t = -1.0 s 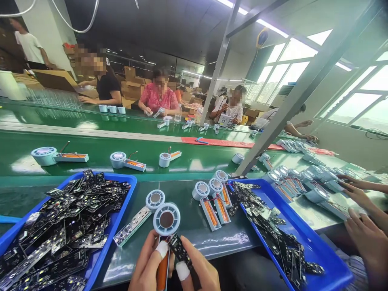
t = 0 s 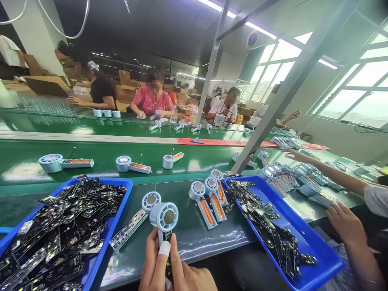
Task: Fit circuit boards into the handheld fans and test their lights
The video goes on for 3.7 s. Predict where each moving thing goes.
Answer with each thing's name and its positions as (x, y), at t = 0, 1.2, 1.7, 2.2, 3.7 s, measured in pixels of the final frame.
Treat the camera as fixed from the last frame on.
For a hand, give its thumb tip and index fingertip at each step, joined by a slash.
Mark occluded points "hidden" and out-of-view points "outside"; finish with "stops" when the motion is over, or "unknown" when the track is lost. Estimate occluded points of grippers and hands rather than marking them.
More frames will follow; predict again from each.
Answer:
light blue handheld fan: (164, 230) (176, 212) stops
light blue handheld fan: (137, 218) hidden hidden hidden (145, 218)
black circuit board: (168, 247) (179, 222) stops
right hand: (243, 236)/(223, 214) (187, 239)/(180, 221) unknown

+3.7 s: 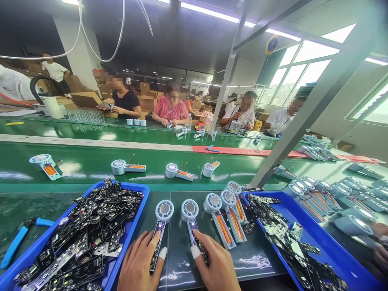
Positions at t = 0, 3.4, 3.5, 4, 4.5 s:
light blue handheld fan: (193, 224) (192, 160) stops
light blue handheld fan: (161, 226) (186, 161) stops
light blue handheld fan: (127, 167) (156, 185) (167, 206) (185, 239) (189, 240)
light blue handheld fan: (178, 172) (169, 171) (179, 185) (200, 220) (199, 221)
left hand: (159, 253)/(159, 233) (143, 244)/(149, 250) (128, 223)/(136, 225) (118, 188)/(115, 187) (120, 200)/(124, 196)
right hand: (200, 249)/(193, 231) (161, 188)/(167, 189) (170, 204)/(176, 206) (191, 247)/(193, 233) (209, 245)/(199, 236)

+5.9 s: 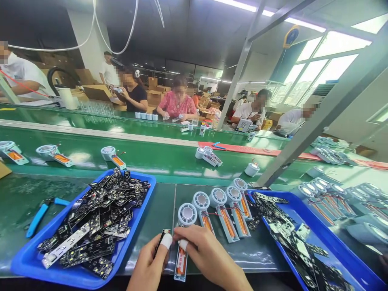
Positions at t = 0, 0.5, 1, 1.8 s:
right hand: (186, 243)/(173, 242) (182, 241)/(172, 232) (183, 240)/(172, 241) (182, 239)/(172, 234)

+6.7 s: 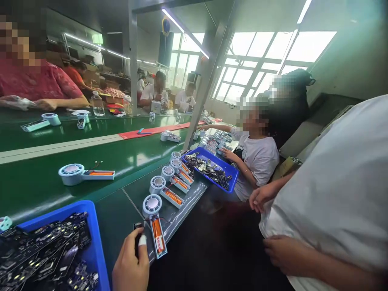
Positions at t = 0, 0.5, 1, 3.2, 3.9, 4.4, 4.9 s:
light blue handheld fan: (155, 223) (155, 223) (155, 223) (136, 230) outside outside outside
black circuit board: (139, 232) (143, 232) (147, 233) (100, 285) outside outside outside

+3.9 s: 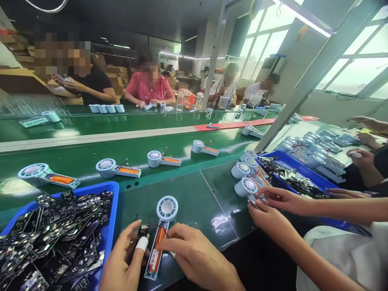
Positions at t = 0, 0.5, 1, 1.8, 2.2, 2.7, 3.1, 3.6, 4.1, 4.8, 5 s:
black circuit board: (142, 236) (144, 240) (144, 238) (142, 251) (140, 252) (142, 244) (143, 244) (146, 240) (148, 238) (140, 246) (141, 243)
left hand: (148, 237)/(141, 222) (147, 242)/(145, 232) (152, 239)/(155, 237) (145, 246)/(147, 233) (147, 245)/(148, 233) (149, 242)/(147, 231) (148, 244)/(150, 234) (148, 242)/(148, 230) (147, 240)/(146, 228) (128, 266)/(154, 236) (134, 253)/(145, 223)
right hand: (181, 249)/(152, 251) (168, 229)/(156, 233) (162, 233)/(152, 238) (162, 228)/(155, 233) (162, 231)/(153, 236) (164, 232)/(156, 243) (163, 229)/(152, 232) (170, 235)/(150, 232) (170, 251)/(152, 266) (156, 230)/(156, 226) (156, 230)/(154, 226)

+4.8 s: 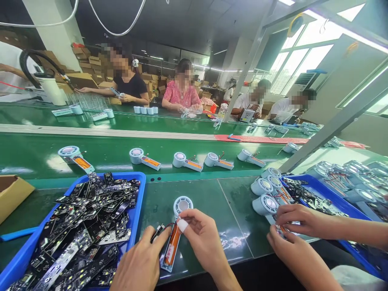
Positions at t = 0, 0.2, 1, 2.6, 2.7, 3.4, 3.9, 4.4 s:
black circuit board: (158, 234) (161, 231) (162, 230) (199, 245) (202, 250) (202, 238) (185, 267) (189, 252)
left hand: (148, 247)/(170, 228) (154, 238)/(164, 214) (160, 243)/(166, 230) (174, 236)/(175, 226) (181, 238)/(182, 231) (174, 228)/(170, 220) (176, 230)/(175, 224) (176, 238)/(172, 223)
right hand: (178, 221)/(177, 218) (177, 221)/(174, 218) (180, 231)/(171, 231) (190, 224)/(185, 222) (189, 228)/(185, 226) (195, 238)/(195, 226) (272, 238)/(262, 246) (180, 245)/(178, 248)

